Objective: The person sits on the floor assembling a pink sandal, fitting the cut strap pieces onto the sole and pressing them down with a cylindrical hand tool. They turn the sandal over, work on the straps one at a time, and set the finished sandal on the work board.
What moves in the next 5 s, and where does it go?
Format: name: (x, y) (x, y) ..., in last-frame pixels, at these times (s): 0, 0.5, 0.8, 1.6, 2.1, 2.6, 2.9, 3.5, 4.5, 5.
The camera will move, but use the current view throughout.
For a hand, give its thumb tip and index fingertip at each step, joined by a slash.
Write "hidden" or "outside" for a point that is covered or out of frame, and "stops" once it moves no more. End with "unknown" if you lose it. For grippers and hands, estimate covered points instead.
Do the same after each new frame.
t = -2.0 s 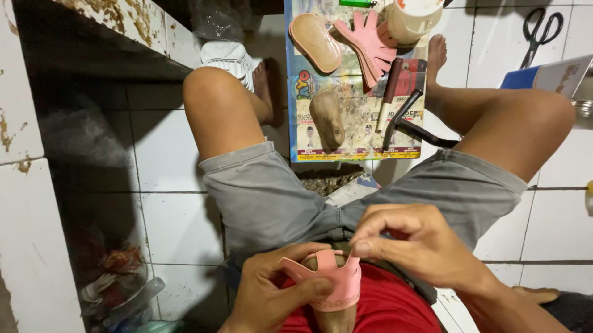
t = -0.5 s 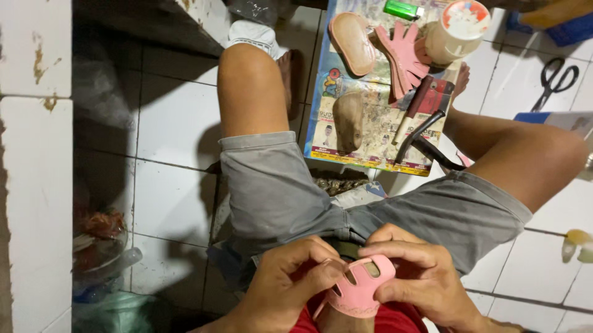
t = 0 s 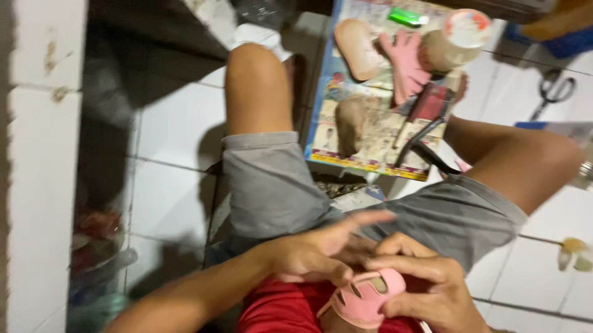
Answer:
pink sandal on wooden shoe last: (361, 301) (312, 302) (344, 324) (351, 258) (368, 138) (379, 136) stops
pink heel strap piece: hidden hidden hidden hidden (427, 231) (396, 225) (451, 217) (459, 183) (384, 195) (375, 195)
left hand: (354, 282)/(387, 220) (298, 277)/(295, 283) (329, 315)/(372, 271) (321, 277)/(341, 226) (354, 149)/(356, 111) (311, 124)/(319, 105) (331, 139)/(334, 124) (386, 154)/(415, 184) (372, 199)/(390, 174) (375, 202)/(380, 179)
right hand: (385, 315)/(372, 265) (331, 316)/(347, 216) outside/(367, 225) (377, 235)/(386, 192) (469, 200)/(459, 200) (404, 215)/(409, 228) (460, 216)/(455, 210) (509, 265)/(512, 238) (396, 212)/(425, 158) (384, 212)/(394, 178)

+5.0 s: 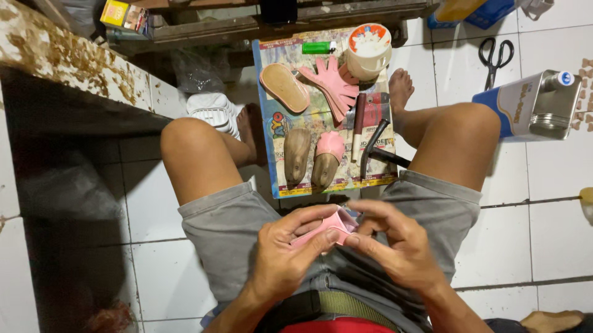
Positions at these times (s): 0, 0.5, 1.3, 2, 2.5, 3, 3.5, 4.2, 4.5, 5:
pink sandal on wooden shoe last: (327, 158) (333, 151) (336, 163) (332, 178) (329, 194) (328, 194) (320, 193) (319, 199) (321, 195) (348, 146)
pink heel strap piece: (329, 228) (419, 180) (368, 177) (360, 177) (361, 197) (358, 194) (343, 188) (343, 197) (345, 195) (359, 179)
left hand: (333, 234)/(334, 209) (345, 169)/(327, 127) (331, 171)/(327, 142) (336, 187)/(327, 161) (346, 224)/(343, 192) (344, 216)/(336, 186) (328, 209)/(325, 183) (331, 223)/(322, 191) (342, 224)/(331, 191) (349, 189)/(331, 181)
right hand: (351, 240)/(350, 203) (421, 202)/(418, 195) (363, 205)/(382, 175) (355, 211)/(372, 177) (357, 235)/(373, 203) (357, 232)/(370, 196) (348, 227)/(356, 187) (350, 234)/(355, 199) (357, 222)/(364, 191) (378, 187)/(372, 174)

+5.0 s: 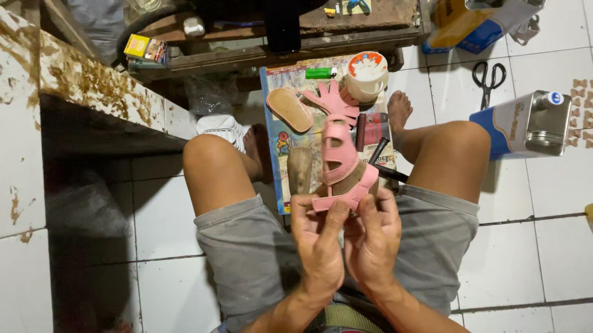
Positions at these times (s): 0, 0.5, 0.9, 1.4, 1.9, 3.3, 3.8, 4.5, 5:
pink sandal on wooden shoe last: (341, 165) (262, 215) (255, 218) (257, 219) (271, 223) (303, 197) (319, 191) (298, 197) (281, 202)
pink heel strap piece: (350, 195) (260, 223) (255, 226) (255, 228) (271, 230) (301, 221) (317, 212) (280, 216) (277, 212)
left hand: (342, 205)/(326, 198) (258, 220)/(252, 209) (255, 220)/(250, 211) (258, 217)/(253, 211) (272, 248)/(261, 225) (267, 240)/(295, 223) (284, 220)/(320, 203) (288, 226)/(272, 215) (276, 223)/(263, 216)
right hand: (370, 203)/(365, 190) (279, 224)/(267, 192) (255, 207)/(258, 200) (258, 210)/(267, 202) (272, 237)/(269, 175) (287, 165)/(285, 171) (300, 156)/(297, 166) (310, 206)/(299, 154) (273, 189)/(271, 178)

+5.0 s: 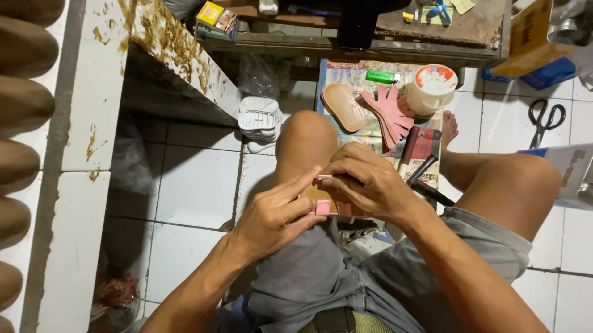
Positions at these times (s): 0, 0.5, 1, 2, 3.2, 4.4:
pink sandal on wooden shoe last: (329, 199) (324, 203) (328, 213) (346, 161) (316, 157) (311, 163)
pink heel strap piece: (322, 208) (324, 210) (326, 217) (333, 197) hidden (311, 187)
maroon cylindrical hand tool: (408, 150) (408, 150) (408, 150) (408, 150) (408, 150) (390, 151)
left hand: (319, 218)/(308, 209) (321, 221)/(313, 209) (321, 228)/(320, 213) (342, 196)/(341, 168) (316, 151)/(320, 143) (298, 138)/(306, 130)
right hand: (324, 185)/(325, 173) (341, 223)/(331, 208) (320, 212)/(320, 186) (348, 191)/(345, 166) (330, 154)/(321, 120) (399, 168)/(393, 148)

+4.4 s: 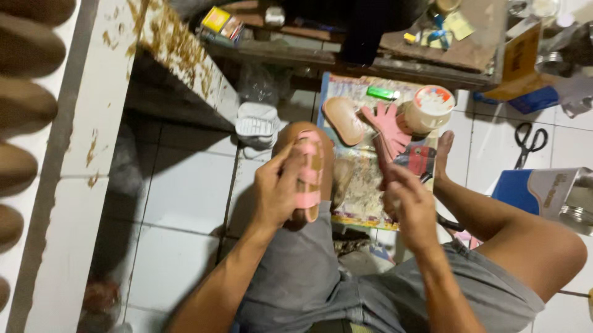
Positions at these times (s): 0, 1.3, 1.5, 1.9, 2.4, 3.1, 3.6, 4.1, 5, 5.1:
pink sandal on wooden shoe last: (308, 176) (328, 175) (326, 174) (324, 180) (327, 185) (317, 187) (319, 199) (323, 201) (334, 167) (331, 170)
pink heel strap piece: (307, 199) (325, 201) (324, 202) (322, 204) (323, 207) (323, 217) (306, 232) (307, 235) hidden hidden
maroon cylindrical hand tool: (385, 166) (356, 197) (337, 201) (358, 182) (333, 179) (401, 172) (343, 193) (368, 192) (334, 183) (355, 179)
left hand: (296, 150)/(304, 142) (326, 152)/(325, 137) (324, 154)/(321, 138) (325, 158)/(322, 141) (327, 160)/(327, 147) (322, 179)/(322, 146) (326, 214)/(337, 166) (332, 217)/(343, 170) (340, 200)/(352, 142) (339, 197)/(350, 145)
right hand: (393, 184)/(387, 164) (366, 208)/(368, 187) (349, 215)/(350, 196) (367, 202)/(371, 179) (353, 199)/(354, 180) (399, 191)/(399, 171) (361, 201)/(358, 180) (371, 203)/(369, 181) (365, 195)/(365, 176) (365, 188)/(365, 168)

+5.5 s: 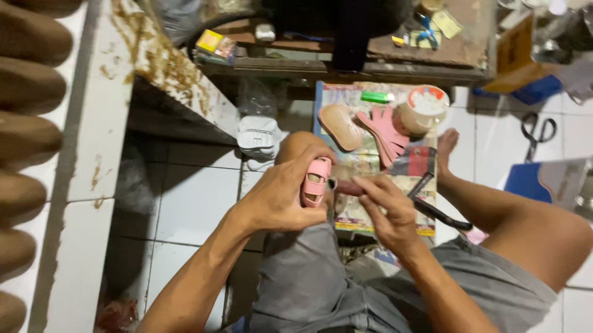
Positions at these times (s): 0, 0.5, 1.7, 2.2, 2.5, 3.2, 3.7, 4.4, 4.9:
pink sandal on wooden shoe last: (316, 182) (304, 186) (326, 196) (318, 183) (323, 187) (330, 211) (316, 197) (320, 204) (321, 206)
maroon cylindrical hand tool: (348, 187) (332, 198) (337, 198) (348, 201) (350, 201) (333, 177) (338, 229) (361, 248) (349, 239)
left hand: (326, 211)/(333, 157) (314, 214)/(319, 160) (326, 214)/(338, 172) (331, 210)/(330, 159) (335, 211)/(337, 160) (312, 177)/(331, 154) (309, 172)/(315, 168) (314, 178)/(326, 178) (317, 173)/(332, 178)
right hand: (359, 196)/(355, 176) (343, 201)/(340, 182) (361, 206)/(360, 186) (360, 204)/(359, 184) (363, 205)/(363, 186) (351, 193)/(352, 171) (358, 233)/(355, 214) (369, 243)/(366, 225) (363, 245)/(359, 227)

